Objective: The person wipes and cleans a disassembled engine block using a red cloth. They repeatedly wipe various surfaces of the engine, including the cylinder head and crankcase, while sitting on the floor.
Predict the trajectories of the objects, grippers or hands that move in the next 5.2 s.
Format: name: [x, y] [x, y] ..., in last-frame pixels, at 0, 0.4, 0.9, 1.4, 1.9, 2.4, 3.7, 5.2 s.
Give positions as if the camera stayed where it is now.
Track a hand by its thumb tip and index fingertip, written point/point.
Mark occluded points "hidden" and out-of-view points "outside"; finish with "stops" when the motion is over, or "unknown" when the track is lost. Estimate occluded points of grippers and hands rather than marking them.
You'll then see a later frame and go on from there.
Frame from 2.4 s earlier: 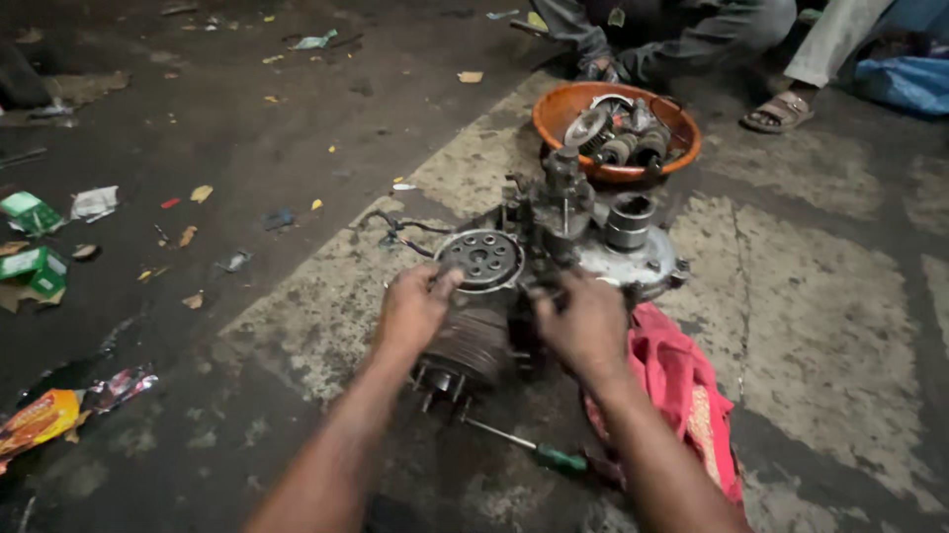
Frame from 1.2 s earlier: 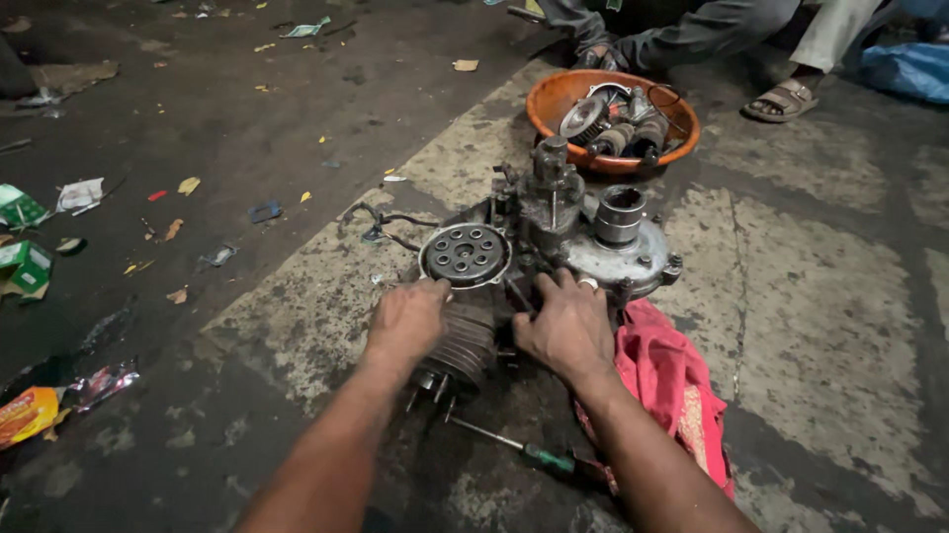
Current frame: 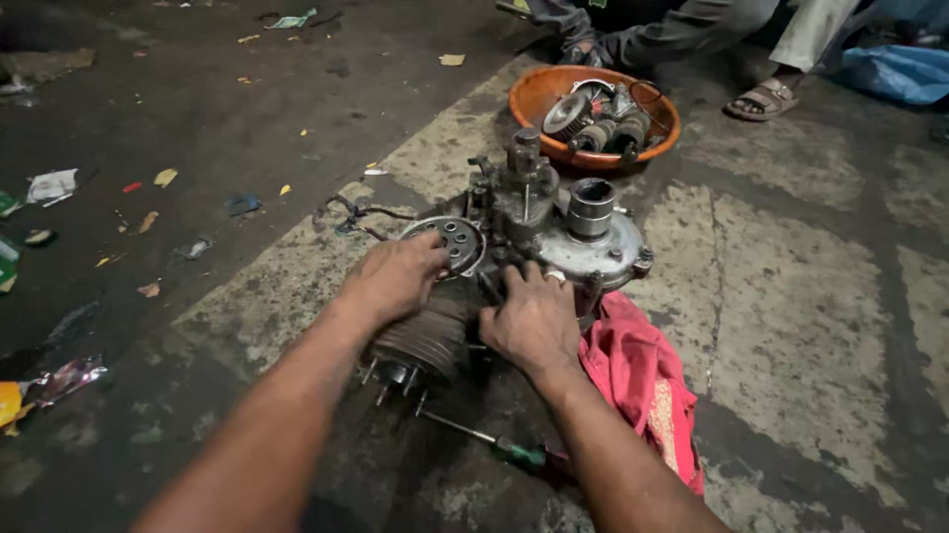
small grey scrubbing rag: hidden hidden [379, 290] hidden hidden hidden hidden [483, 289]
left hand: [429, 272]/[439, 266] [453, 287]/[469, 280] [402, 293]/[390, 277] [464, 306]/[459, 291] [389, 274]/[394, 270] [389, 288]/[403, 284] [398, 284]/[398, 285] [474, 299]/[477, 285]
right hand: [489, 311]/[510, 275] [491, 312]/[512, 276] [491, 308]/[511, 275] [494, 312]/[514, 280] [491, 312]/[512, 276] [492, 312]/[512, 277] [492, 314]/[515, 279] [469, 324]/[473, 307]

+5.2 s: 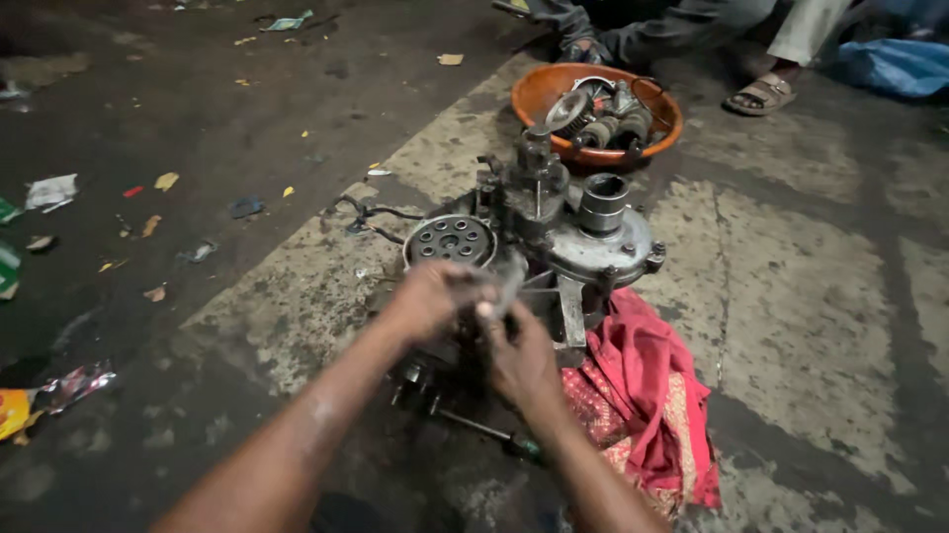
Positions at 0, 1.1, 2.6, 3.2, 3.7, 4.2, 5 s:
small grey scrubbing rag: [501, 284] [506, 230] hidden hidden [538, 195] hidden hidden
left hand: [492, 294]/[495, 281] [426, 277]/[417, 247] [461, 286]/[404, 266] stops
right hand: [488, 317]/[491, 302] [505, 243]/[499, 227] [581, 292]/[574, 268] [553, 238]/[543, 212] [541, 208]/[535, 187] [544, 210]/[542, 192] [537, 212]/[537, 197]

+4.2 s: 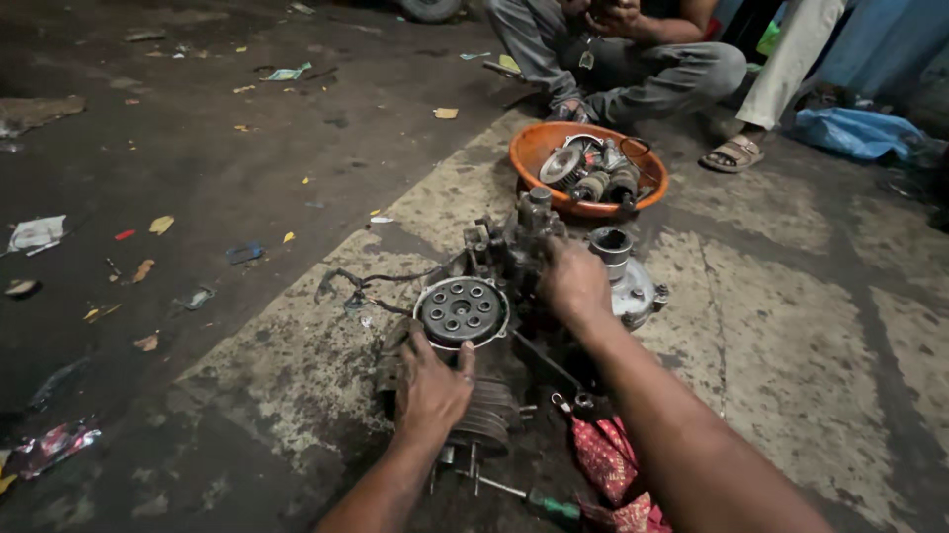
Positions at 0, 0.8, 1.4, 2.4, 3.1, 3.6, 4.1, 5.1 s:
right hand: [548, 266]/[545, 248] [543, 269]/[541, 253] [555, 260]/[557, 256] [545, 305]/[547, 286] [553, 298]/[548, 279] [551, 311]/[539, 297] [549, 316]/[533, 291] [577, 290]/[578, 274]

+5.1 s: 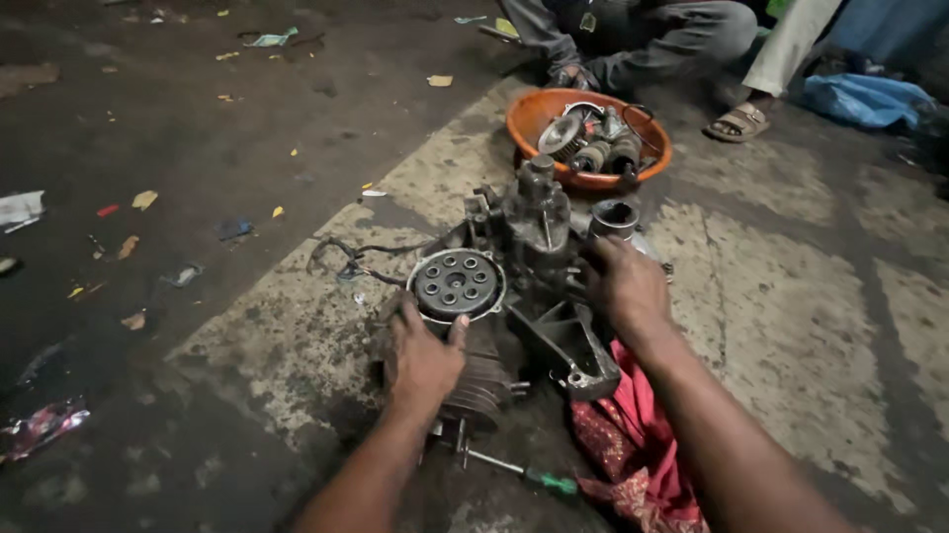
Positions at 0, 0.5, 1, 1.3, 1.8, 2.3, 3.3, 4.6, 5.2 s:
right hand: [580, 262]/[581, 245] [591, 283]/[580, 252] [595, 272]/[577, 254] [550, 279]/[532, 264] [572, 247]/[568, 230] [569, 236]/[568, 222] [564, 224]/[558, 212] [591, 200]/[579, 183] [584, 198]/[562, 186]

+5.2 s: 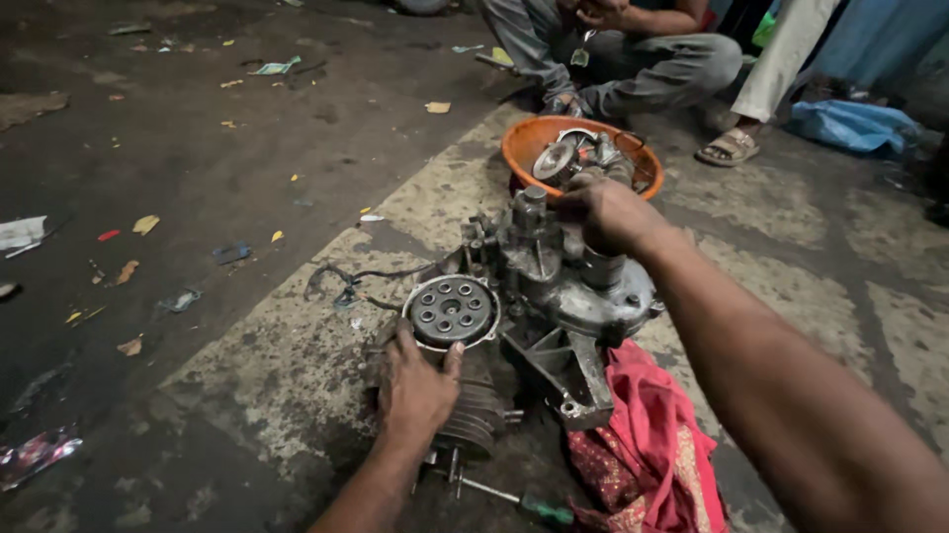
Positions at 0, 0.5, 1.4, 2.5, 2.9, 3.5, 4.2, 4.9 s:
red patterned cloth: [647, 447] [647, 447] [647, 447] [680, 385] [627, 361] [660, 385] [641, 354] [645, 384]
small grey scrubbing rag: [569, 203] [541, 220] [529, 227] hidden hidden hidden hidden hidden
right hand: [576, 225]/[554, 213] [564, 241]/[541, 235] [545, 237]/[525, 225] [671, 294]/[656, 290] [547, 327]/[546, 282] [622, 301]/[627, 286] [512, 317]/[546, 272] [619, 330]/[606, 309]

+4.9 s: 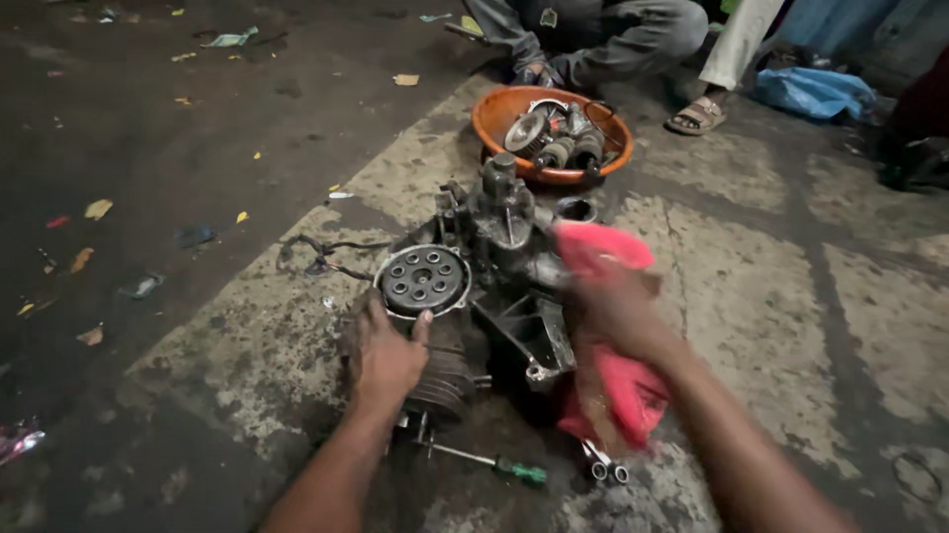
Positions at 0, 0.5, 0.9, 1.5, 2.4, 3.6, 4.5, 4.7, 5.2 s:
red patterned cloth: [611, 335] [611, 388] [612, 396] [568, 284] [553, 298] [494, 318] [536, 406] [536, 406] [653, 390]
right hand: [588, 287]/[575, 268] [655, 380]/[641, 357] [528, 398]/[550, 339] [508, 229]/[530, 213] [513, 203]/[558, 185] [494, 288]/[492, 242] [605, 368]/[579, 373] [554, 447]/[558, 421] [711, 372]/[709, 368]

